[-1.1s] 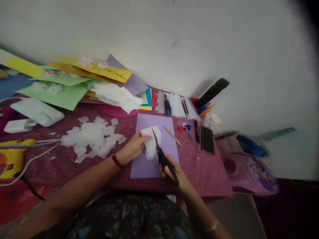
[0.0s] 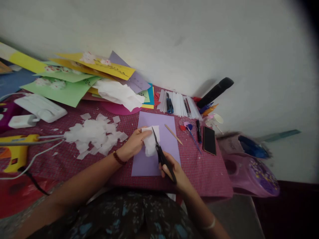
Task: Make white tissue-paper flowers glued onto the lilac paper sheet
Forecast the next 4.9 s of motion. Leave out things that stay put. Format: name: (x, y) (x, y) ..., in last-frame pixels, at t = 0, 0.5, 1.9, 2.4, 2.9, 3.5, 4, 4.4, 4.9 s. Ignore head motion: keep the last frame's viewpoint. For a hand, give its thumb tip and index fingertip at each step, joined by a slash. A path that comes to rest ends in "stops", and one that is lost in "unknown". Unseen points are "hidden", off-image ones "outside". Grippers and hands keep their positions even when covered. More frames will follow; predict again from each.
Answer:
white tissue-paper piece: (150, 140) (151, 142) (144, 125) (143, 125) (144, 125) (148, 129) (150, 131) stops
left hand: (154, 132)/(152, 134) (155, 134)/(152, 135) (145, 122)/(142, 123) (145, 123)/(143, 123) (146, 125)/(145, 122) (152, 141)/(154, 136) (154, 145)/(158, 140) (154, 146)/(158, 139) (149, 131)/(148, 133)
right hand: (162, 165)/(157, 153) (162, 163)/(157, 153) (164, 167)/(158, 151) (162, 164)/(158, 152) (162, 162)/(158, 154) (169, 165)/(160, 155) (167, 163)/(159, 153) (165, 163)/(159, 154) (164, 163)/(161, 153)

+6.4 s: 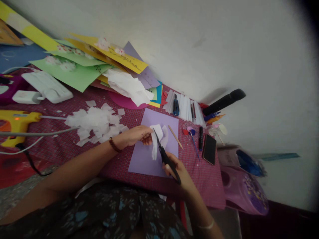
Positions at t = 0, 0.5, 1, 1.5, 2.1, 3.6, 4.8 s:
black-handled scissors: (163, 153) (163, 154) (163, 152) (165, 151) (174, 166) (160, 165) (160, 165)
white tissue-paper piece: (155, 136) (155, 138) (155, 142) (151, 137) (153, 125) (161, 139) (159, 143)
left hand: (155, 133)/(152, 143) (154, 134)/(151, 143) (154, 138)/(152, 146) (155, 135)/(154, 134) (153, 126)/(150, 126) (160, 136)/(160, 130) (158, 141)/(158, 144)
right hand: (165, 165)/(160, 154) (167, 166)/(159, 154) (166, 161)/(159, 154) (170, 164)/(160, 152) (178, 176)/(176, 161) (165, 140)/(166, 142) (162, 143)/(163, 145)

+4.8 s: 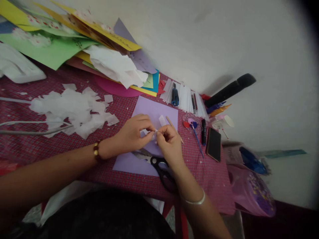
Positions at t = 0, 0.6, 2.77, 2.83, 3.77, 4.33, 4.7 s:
white tissue-paper piece: (154, 133) (152, 136) (152, 138) (154, 136) (163, 131) (163, 134) (156, 125)
left hand: (152, 130)/(152, 134) (151, 132)/(151, 136) (149, 137)/(149, 141) (149, 138)/(149, 142) (153, 139)/(152, 144) (155, 148)/(161, 145) (148, 119)/(142, 126)
right hand: (157, 133)/(158, 137) (156, 136)/(157, 139) (164, 132)/(164, 137) (167, 128)/(164, 134) (177, 124)/(180, 127) (170, 127)/(173, 132) (167, 128)/(170, 133)

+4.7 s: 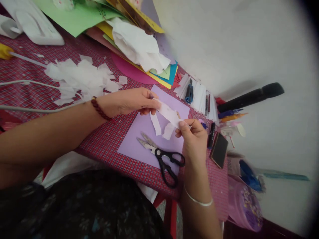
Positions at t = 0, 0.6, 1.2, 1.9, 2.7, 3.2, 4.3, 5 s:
white tissue-paper piece: (170, 115) (145, 143) stops
white tissue-paper strip: (156, 123) (155, 122) (165, 123) (163, 130) (164, 129) (166, 122) (165, 119) (155, 99)
left hand: (162, 108)/(155, 114) (148, 116)/(158, 115) (165, 119)/(159, 121) (163, 132)/(160, 130) (160, 135)/(159, 135) (163, 129)/(160, 128) (158, 128)/(164, 127) (151, 106)/(150, 105)
right hand: (180, 121)/(181, 127) (160, 144)/(160, 147) (171, 124)/(171, 121) (165, 126)/(166, 131) (165, 126)/(167, 130) (162, 127)/(165, 126) (172, 126)/(172, 127) (183, 124)/(182, 124)

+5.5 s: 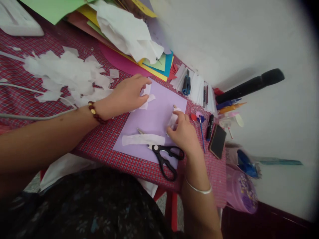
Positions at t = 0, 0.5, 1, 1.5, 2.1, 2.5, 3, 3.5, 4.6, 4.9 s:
black-handled scissors: (157, 149) (157, 149) (157, 149) (157, 149) (157, 149) (157, 149) (157, 149) (157, 149) (162, 148) (182, 166)
white tissue-paper strip: (147, 95) (139, 98) stops
white tissue-paper strip: (173, 120) (169, 119) (154, 113) (155, 108) (146, 56) (161, 122) (156, 107) (133, 68) (140, 93) (141, 92)
thin white tissue-paper strip: hidden hidden hidden hidden hidden hidden (174, 117) (168, 101) (169, 106) (169, 106)
left hand: (147, 98)/(152, 88) (164, 114)/(160, 118) (162, 109)/(155, 106) (159, 107)/(161, 102) (144, 68)/(136, 65) (158, 129)/(155, 123) (151, 109)/(149, 105) (145, 74)/(141, 70) (158, 101)/(149, 98) (158, 101)/(152, 95)
right hand: (169, 127)/(172, 113) (175, 120)/(178, 111) (170, 122)/(171, 111) (169, 119)/(168, 115) (167, 122)/(165, 116) (160, 123)/(169, 102) (168, 117)/(168, 123) (177, 112)/(181, 101) (173, 167)/(169, 146) (199, 187)/(185, 161)

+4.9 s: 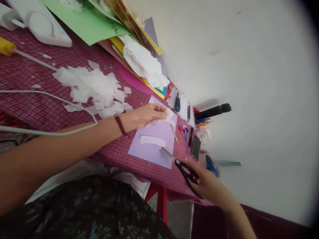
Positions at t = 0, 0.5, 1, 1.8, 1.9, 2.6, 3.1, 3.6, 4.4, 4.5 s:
black-handled scissors: (179, 165) (172, 142) (138, 129) (138, 126) (137, 126) (143, 127) (141, 127) stops
white tissue-paper strip: (167, 116) (161, 110) (115, 89) (105, 100) (105, 100) (117, 97) (123, 100) (123, 103) (120, 94) (122, 95)
left hand: (169, 119)/(165, 114) (158, 116)/(163, 107) (120, 105)/(127, 85) (108, 100)/(106, 98) (108, 106)/(97, 105) (115, 101)/(95, 100) (126, 100)/(111, 104) (128, 104)/(112, 107) (124, 96)/(113, 97) (125, 98)/(114, 99)
right hand: (189, 179)/(180, 162) (174, 161)/(165, 138) (145, 148)/(130, 126) (142, 140)/(130, 123) (142, 141)/(129, 123) (148, 137)/(134, 123) (149, 140)/(132, 126) (146, 137)/(133, 131) (145, 139)/(133, 134) (146, 139)/(134, 135)

